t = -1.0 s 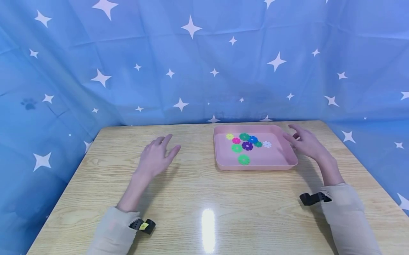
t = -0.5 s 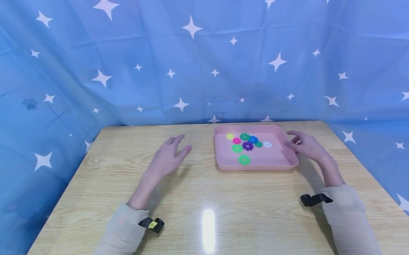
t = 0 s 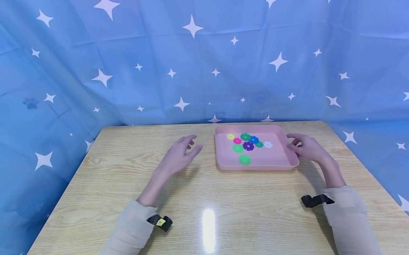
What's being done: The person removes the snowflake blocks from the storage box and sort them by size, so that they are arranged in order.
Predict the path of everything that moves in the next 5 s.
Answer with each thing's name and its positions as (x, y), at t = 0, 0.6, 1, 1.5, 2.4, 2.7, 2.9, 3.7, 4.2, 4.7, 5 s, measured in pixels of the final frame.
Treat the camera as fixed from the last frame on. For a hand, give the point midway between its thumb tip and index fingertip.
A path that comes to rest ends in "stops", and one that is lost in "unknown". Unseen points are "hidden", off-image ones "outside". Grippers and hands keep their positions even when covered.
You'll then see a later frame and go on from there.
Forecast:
light green snowflake block: (245, 160) (245, 160) (245, 160) (245, 160) (238, 161) (238, 161) (237, 161) (231, 147) (212, 140) (197, 140) (195, 142)
left hand: (204, 141) (220, 145) (232, 147) (242, 153) (246, 163) (246, 162) (246, 162) (238, 145) (218, 140) (200, 139) (199, 142)

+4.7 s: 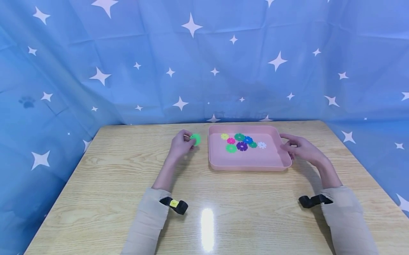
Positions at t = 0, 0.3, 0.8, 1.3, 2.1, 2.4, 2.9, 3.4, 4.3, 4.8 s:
light green snowflake block: (196, 140) (194, 142) (199, 143) (202, 145) stops
left hand: (199, 138) (198, 141) (202, 142) (205, 142) (205, 140) (210, 138) (223, 139) (237, 144) (239, 151) (241, 145)

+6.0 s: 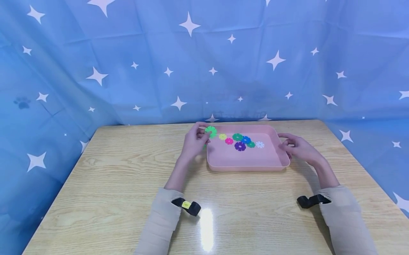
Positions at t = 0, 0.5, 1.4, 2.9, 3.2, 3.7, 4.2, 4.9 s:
light green snowflake block: (211, 132) (194, 133) (189, 142) (190, 145) stops
left hand: (215, 130) (198, 130) (192, 140) (200, 136) (208, 133) (226, 135) (242, 142) (247, 143)

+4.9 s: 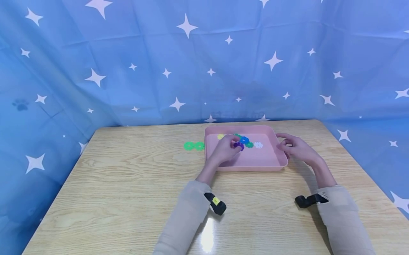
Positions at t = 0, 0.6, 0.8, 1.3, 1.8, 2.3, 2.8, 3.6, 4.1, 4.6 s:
purple snowflake block: (239, 147) (238, 148) (237, 146) (236, 142) (230, 139) (216, 136) (199, 136) (176, 142) (177, 145) (179, 146)
left hand: (245, 144) (245, 148) (246, 147) (245, 141) (237, 137) (222, 133) (205, 133) (181, 140) (181, 143) (182, 143)

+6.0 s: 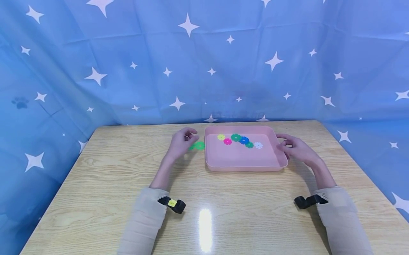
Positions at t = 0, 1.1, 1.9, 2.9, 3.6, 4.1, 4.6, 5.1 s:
dark green snowflake block: (236, 137) (236, 137) (239, 140) (240, 144) (237, 137) (220, 135) (199, 133) (178, 136)
left hand: (202, 135) (237, 139) (245, 140) (245, 142) (241, 135) (224, 132) (204, 130) (183, 133)

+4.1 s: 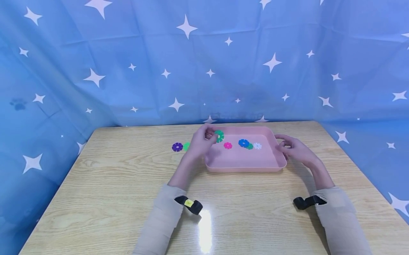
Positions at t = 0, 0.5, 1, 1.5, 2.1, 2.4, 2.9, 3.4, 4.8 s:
dark green snowflake block: (219, 136) (198, 134) (177, 138) (167, 143) (166, 146) stops
left hand: (223, 133) (203, 131) (182, 134) (171, 140) (169, 144) (169, 144) (169, 144) (178, 139) (236, 146)

